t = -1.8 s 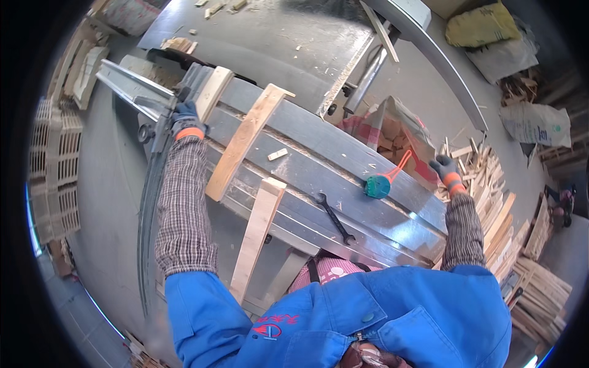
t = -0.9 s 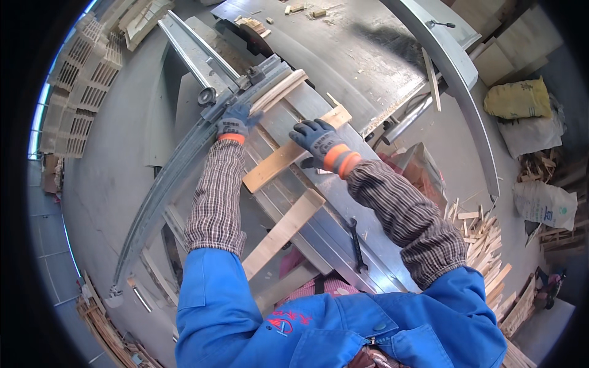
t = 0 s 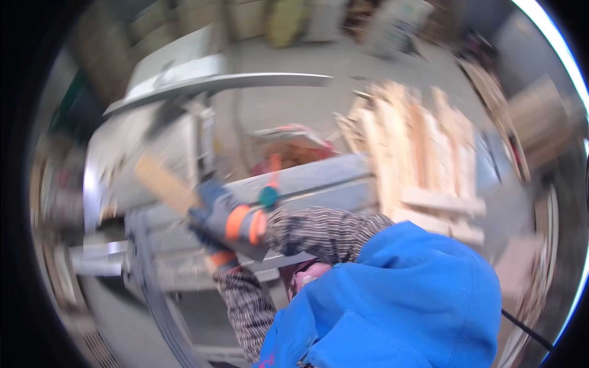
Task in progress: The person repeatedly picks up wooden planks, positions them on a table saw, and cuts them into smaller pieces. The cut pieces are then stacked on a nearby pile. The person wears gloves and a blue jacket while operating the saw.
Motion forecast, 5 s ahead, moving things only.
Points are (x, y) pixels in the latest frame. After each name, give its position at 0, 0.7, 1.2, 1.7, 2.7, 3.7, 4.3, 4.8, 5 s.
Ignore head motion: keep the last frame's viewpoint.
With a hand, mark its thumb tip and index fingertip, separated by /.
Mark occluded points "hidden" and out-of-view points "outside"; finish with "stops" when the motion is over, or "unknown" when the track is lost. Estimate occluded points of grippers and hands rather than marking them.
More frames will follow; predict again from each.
short bundle of pale wooden slats: (189, 204) (478, 153) (486, 175) (478, 166) (490, 180) (490, 180) hidden hidden hidden
bundle of tan wooden slats: (184, 195) (484, 154) (482, 174) (474, 167) (487, 182) (487, 182) hidden hidden hidden
long stack of wooden planks: (238, 295) (238, 295) (238, 295) (238, 295) (238, 295) (238, 295) (239, 287) (237, 277) (238, 275)
pale plank with nail holes: (442, 201) (442, 201) (442, 201) (449, 211) (447, 201) (418, 187) (392, 200) hidden hidden
pale plank with a dark knot: (440, 226) (440, 226) (440, 226) (449, 233) (448, 217) (417, 201) (393, 212) hidden hidden
metal sliding saw table with fence: (258, 204) (258, 204) (258, 204) (258, 204) (258, 204) (271, 209) (260, 194) (249, 182) (246, 197)
left hand: (196, 213)/(203, 203) (308, 173)/(296, 156) (381, 228)/(381, 190) (402, 243)/(421, 206) (402, 237)/(412, 202) (351, 267)/(338, 249) (269, 318)/(244, 323) (262, 311)/(242, 310) (262, 309)/(245, 309)
right hand: (192, 217)/(197, 196) (482, 165)/(484, 155) (480, 183)/(492, 186) (471, 187)/(482, 177) (433, 231)/(431, 195) (423, 208)/(415, 179) (358, 190)/(344, 166) (233, 195)/(217, 187) (212, 189)/(204, 183)

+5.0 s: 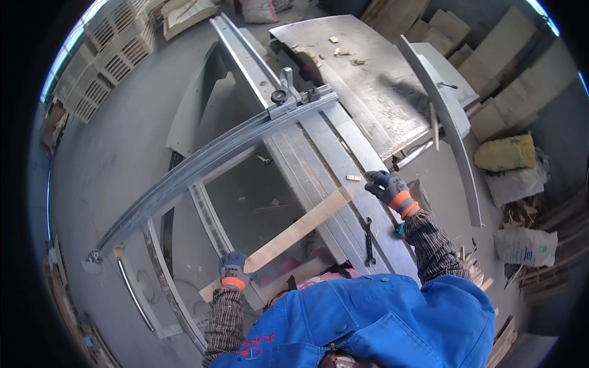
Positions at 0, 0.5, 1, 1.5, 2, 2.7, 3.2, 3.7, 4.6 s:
long stack of wooden planks: (283, 241) (290, 228) (290, 228) (294, 232) (296, 239) (394, 131) (366, 121) (362, 109) (356, 102)
metal flip stop: (287, 81) (287, 81) (287, 81) (279, 89) (298, 101) (307, 108) stops
left hand: (255, 274)/(245, 257) (249, 160)/(238, 143) (271, 126)/(261, 107) (284, 72)/(277, 66) (308, 146)/(309, 133) (335, 159)/(334, 134) (336, 146)/(332, 123) (341, 124)/(341, 108) (330, 120)/(322, 100)
right hand: (367, 187)/(367, 176) (323, 109)/(325, 95) (295, 101)/(289, 97) (325, 215)/(316, 195) (290, 240)/(285, 236) (410, 136)/(404, 117) (381, 121)/(373, 106) (380, 112)/(375, 96) (367, 109)/(361, 93)

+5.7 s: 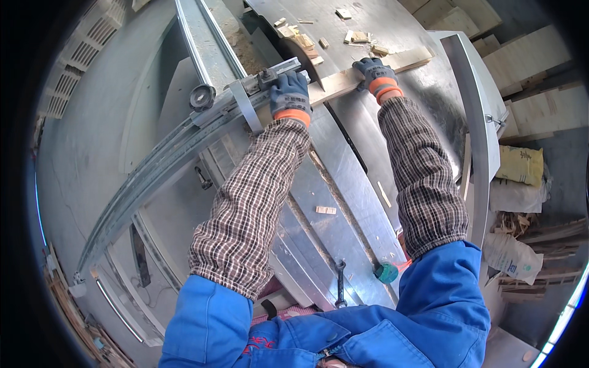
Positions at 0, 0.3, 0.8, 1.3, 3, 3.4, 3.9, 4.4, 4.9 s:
long stack of wooden planks: (348, 80) (345, 82) (379, 77) (397, 105) (382, 138) stops
short stack of white-faced slats: hidden hidden (294, 99) (296, 103) (411, 286) (444, 348) (451, 361) outside (444, 357)
left hand: (303, 101)/(296, 78) (303, 105)/(293, 78) (304, 106)/(295, 78) (304, 110)/(301, 81) (355, 242)/(360, 214) (404, 294)/(418, 270) (428, 322)/(438, 306) (436, 343)/(441, 333) (433, 353)/(438, 345)
right hand: (363, 87)/(354, 65) (361, 87)/(352, 66) (370, 92)/(360, 70) (394, 132)/(381, 108) (381, 265)/(393, 237) (409, 328)/(423, 306) (417, 347)/(424, 333) (428, 362)/(424, 352) (419, 357)/(422, 353)

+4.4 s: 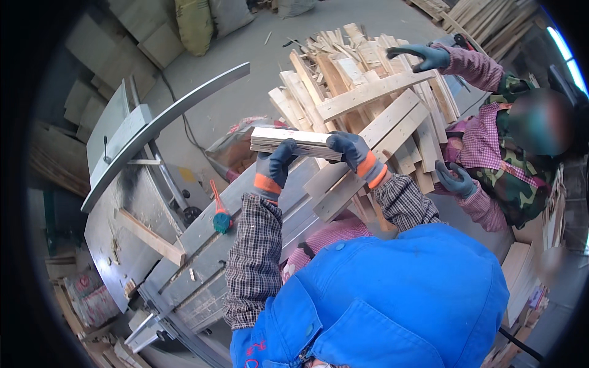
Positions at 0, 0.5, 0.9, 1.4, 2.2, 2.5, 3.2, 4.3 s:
long stack of wooden planks: (149, 236) (149, 236) (149, 236) (149, 237) (150, 249) (151, 253) (145, 261) (145, 262)
short stack of white-faced slats: (296, 144) (301, 131) (339, 99) (430, 54) hidden hidden hidden hidden
left hand: (288, 144)/(283, 130) (312, 137)/(306, 126) (210, 217)/(197, 222) (191, 242)/(178, 256) (171, 276)/(162, 274) (164, 273)/(157, 272) (163, 278)/(151, 285) (162, 277)/(150, 283)
right hand: (329, 139)/(323, 141) (346, 134)/(345, 126) (365, 107)/(342, 101) (310, 109)/(300, 117) (151, 232)/(140, 240) (149, 235)/(139, 241) (144, 248)/(135, 256) (143, 249)/(136, 254)

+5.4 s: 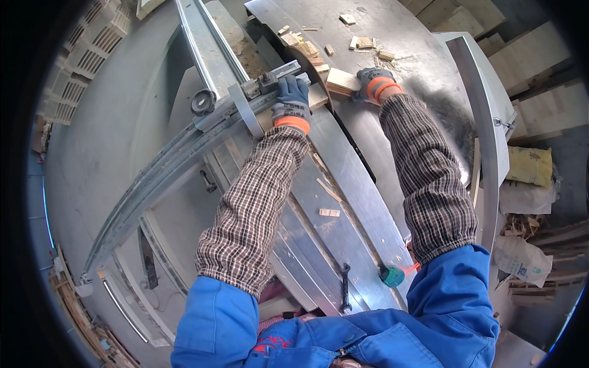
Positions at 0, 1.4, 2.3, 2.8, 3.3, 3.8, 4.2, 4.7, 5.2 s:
long stack of wooden planks: (357, 86) (399, 246) (352, 284) (395, 342) (366, 265) (339, 220) (355, 233) (462, 334) (456, 362)
short stack of cut wooden slats: (296, 103) (308, 126) (417, 302) outside outside outside outside outside hidden
metal sliding saw table with fence: (333, 225) (330, 233) (353, 247) stops
left hand: (304, 110)/(298, 81) (322, 120)/(315, 96) (407, 192)/(400, 178) (445, 302)/(442, 290) (355, 274)/(361, 240) (299, 246)/(302, 216) (317, 262)/(309, 233) (432, 344)/(432, 333) outside/(434, 354)
right hand: (356, 99)/(363, 82) (392, 263)/(404, 238) (352, 286)/(365, 266) (401, 346)/(427, 331) outside outside outside outside/(442, 361) (441, 364)/(440, 358)

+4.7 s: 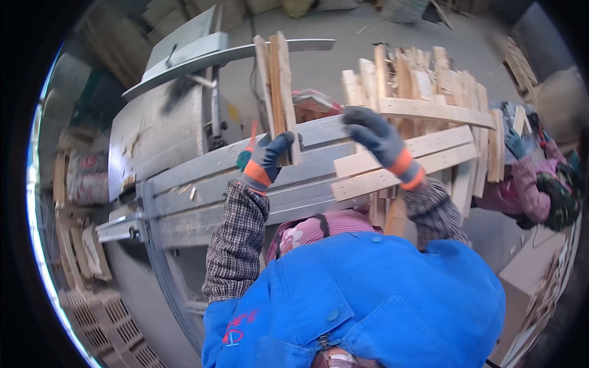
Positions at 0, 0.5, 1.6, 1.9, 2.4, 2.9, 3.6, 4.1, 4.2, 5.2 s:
long stack of wooden planks: (278, 97) (398, 85) (501, 155) (507, 154) (504, 165) (506, 163) (506, 160) (519, 133) (526, 132) (520, 132)
pale plank with a dark knot: (408, 170) (408, 170) (408, 170) (408, 170) (408, 170) (408, 170) (408, 170) (408, 170) (408, 170) (393, 181)
left hand: (287, 134)/(291, 130) (388, 134)/(368, 120) (250, 151)/(250, 152) (245, 159)/(244, 159) (237, 170)/(235, 169) (236, 173)/(233, 174) (239, 175)/(237, 175) (235, 182)/(234, 180) (238, 183)/(236, 184) (311, 196)/(318, 200)
right hand: (356, 129)/(352, 114) (380, 112)/(389, 111) (500, 156)/(498, 152) (505, 156)/(502, 154) (507, 163)/(502, 161) (509, 161)/(503, 158) (508, 157)/(504, 154) (523, 150)/(522, 148) (531, 151)/(533, 153) (391, 197)/(391, 164)

